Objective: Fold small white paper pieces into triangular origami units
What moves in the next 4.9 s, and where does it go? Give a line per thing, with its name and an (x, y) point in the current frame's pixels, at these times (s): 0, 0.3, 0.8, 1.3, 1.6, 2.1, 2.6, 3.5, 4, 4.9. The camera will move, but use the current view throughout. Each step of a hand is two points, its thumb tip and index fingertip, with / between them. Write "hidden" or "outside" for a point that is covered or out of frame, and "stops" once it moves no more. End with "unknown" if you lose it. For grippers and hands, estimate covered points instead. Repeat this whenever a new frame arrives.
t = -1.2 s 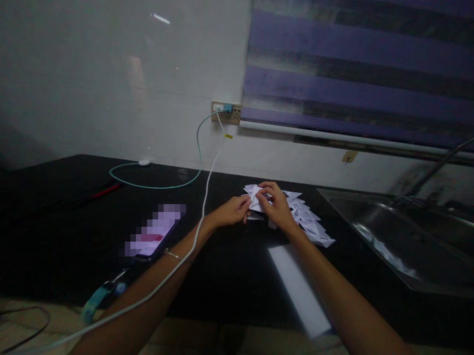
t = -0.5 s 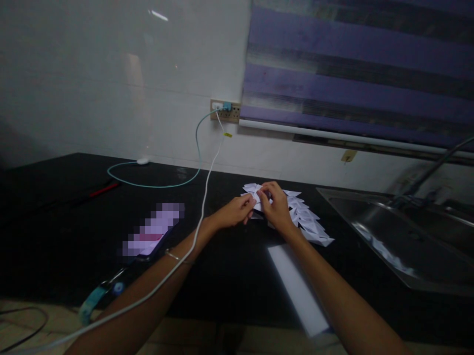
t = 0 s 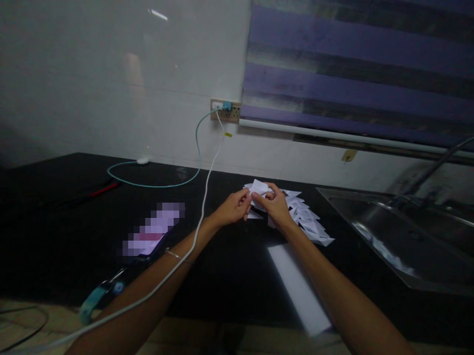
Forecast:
white folded origami paper: (258, 189) (258, 193) (259, 194) (250, 193) (245, 196) (247, 201) (249, 199) (245, 206) (249, 206) (246, 199)
left hand: (256, 197)/(250, 205) (255, 196)/(248, 204) (256, 197)/(250, 205) (244, 183)/(250, 199) (244, 187)/(246, 198) (246, 191)/(244, 197) (248, 192)/(246, 195) (243, 194)/(242, 198) (244, 196)/(244, 201) (245, 189)/(244, 193)
right hand: (254, 194)/(261, 185) (256, 191)/(262, 186) (262, 187)/(266, 194) (258, 199)/(250, 197) (249, 202)/(250, 185) (255, 194)/(256, 191) (255, 193)/(259, 189) (251, 204)/(245, 200) (248, 198)/(250, 197) (251, 206)/(241, 199)

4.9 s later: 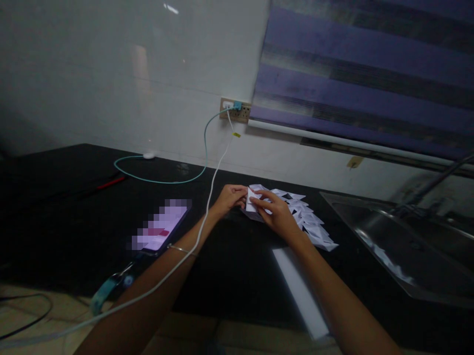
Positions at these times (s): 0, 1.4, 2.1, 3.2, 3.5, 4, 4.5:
white folded origami paper: (253, 200) (253, 205) (256, 207) (251, 205) (253, 204) (259, 206) (263, 202)
left hand: (253, 190)/(251, 195) (256, 195)/(252, 200) (259, 199)/(248, 212) (252, 192)/(245, 202) (255, 192)/(251, 198) (260, 198)/(252, 206) (268, 207)/(256, 221)
right hand: (257, 207)/(248, 200) (255, 202)/(254, 204) (258, 200)/(256, 201) (252, 206)/(250, 201) (249, 205)/(253, 203) (260, 198)/(266, 191) (264, 195)/(267, 189)

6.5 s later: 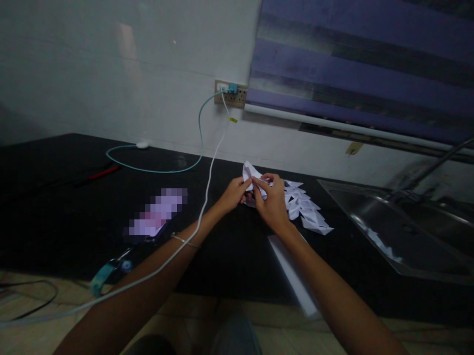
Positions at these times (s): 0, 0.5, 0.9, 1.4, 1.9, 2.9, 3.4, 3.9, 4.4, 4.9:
white folded origami paper: (250, 175) (249, 177) (253, 178) (248, 183) (254, 177) (260, 173) (259, 173) (258, 176) stops
left hand: (256, 178)/(255, 187) (252, 174)/(250, 187) (255, 175)/(252, 183) (246, 165)/(240, 183) (256, 184)/(254, 183) (250, 173)/(249, 174) (247, 167)/(245, 174) (249, 171)/(249, 172) (247, 171)/(245, 178) (246, 171)/(245, 176)
right hand: (257, 187)/(250, 178) (257, 184)/(256, 176) (252, 187)/(251, 188) (247, 192)/(249, 195) (256, 188)/(257, 189) (267, 178)/(271, 189) (266, 178)/(265, 184) (269, 176)/(267, 177) (265, 178)/(265, 183) (265, 177)/(263, 180)

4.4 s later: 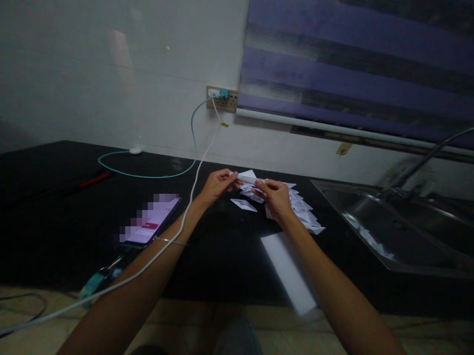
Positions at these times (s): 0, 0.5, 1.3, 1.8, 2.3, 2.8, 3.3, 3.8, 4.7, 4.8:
white folded origami paper: (247, 177) (247, 177) (249, 179) (250, 176) (241, 177) (243, 177) (239, 179) (239, 179) (235, 179) (235, 179)
left hand: (239, 174)/(238, 181) (238, 174)/(238, 179) (239, 178)/(234, 176) (245, 176)/(236, 172) (251, 179)/(244, 194) (236, 165)/(234, 184) (249, 181)/(240, 199) (232, 166)/(234, 190) (238, 178)/(236, 180) (238, 178)/(236, 181)
right hand: (256, 181)/(257, 185) (256, 180)/(255, 182) (261, 179)/(263, 180) (263, 178)/(269, 181) (252, 182)/(260, 184) (255, 179)/(263, 183) (248, 185)/(258, 183) (248, 184)/(256, 184) (241, 193)/(244, 190) (242, 193)/(245, 190)

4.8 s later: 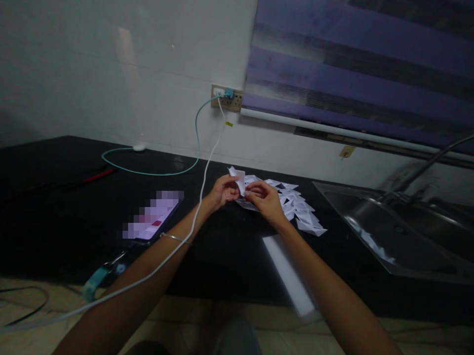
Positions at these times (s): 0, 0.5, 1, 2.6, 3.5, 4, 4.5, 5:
white folded origami paper: (238, 178) (245, 176) (239, 171) (245, 193) (249, 194) (251, 191) (251, 196) (250, 199)
left hand: (242, 178)/(239, 180) (253, 188)/(250, 189) (249, 180)/(242, 184) (251, 184)/(253, 189) (252, 185)/(249, 195) (251, 185)/(247, 195) (253, 189)/(252, 197) (254, 188)/(252, 199)
right hand: (245, 192)/(248, 190) (253, 188)/(258, 187) (257, 184)/(255, 185) (254, 184)/(251, 189) (261, 184)/(261, 185) (259, 185)/(255, 183) (255, 187)/(251, 189) (257, 186)/(259, 196)

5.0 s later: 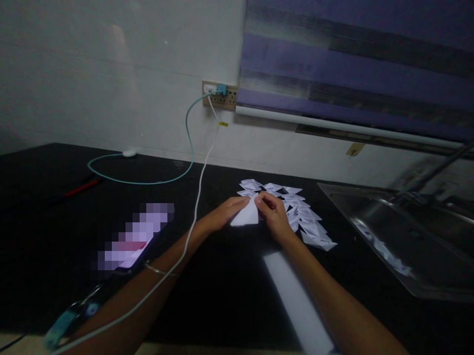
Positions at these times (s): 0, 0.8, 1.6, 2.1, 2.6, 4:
white folded origami paper: (247, 213) (250, 213) (253, 204) (250, 206) (250, 206) (253, 201)
left hand: (251, 200)/(250, 211) (251, 210)/(252, 213) (250, 211)/(251, 207) (248, 202)/(247, 200) (247, 203)/(249, 199) (253, 194)/(256, 198)
right hand: (255, 198)/(258, 208) (257, 196)/(257, 205) (243, 205)/(251, 193) (253, 200)/(259, 207) (252, 202)/(255, 212) (262, 203)/(254, 195)

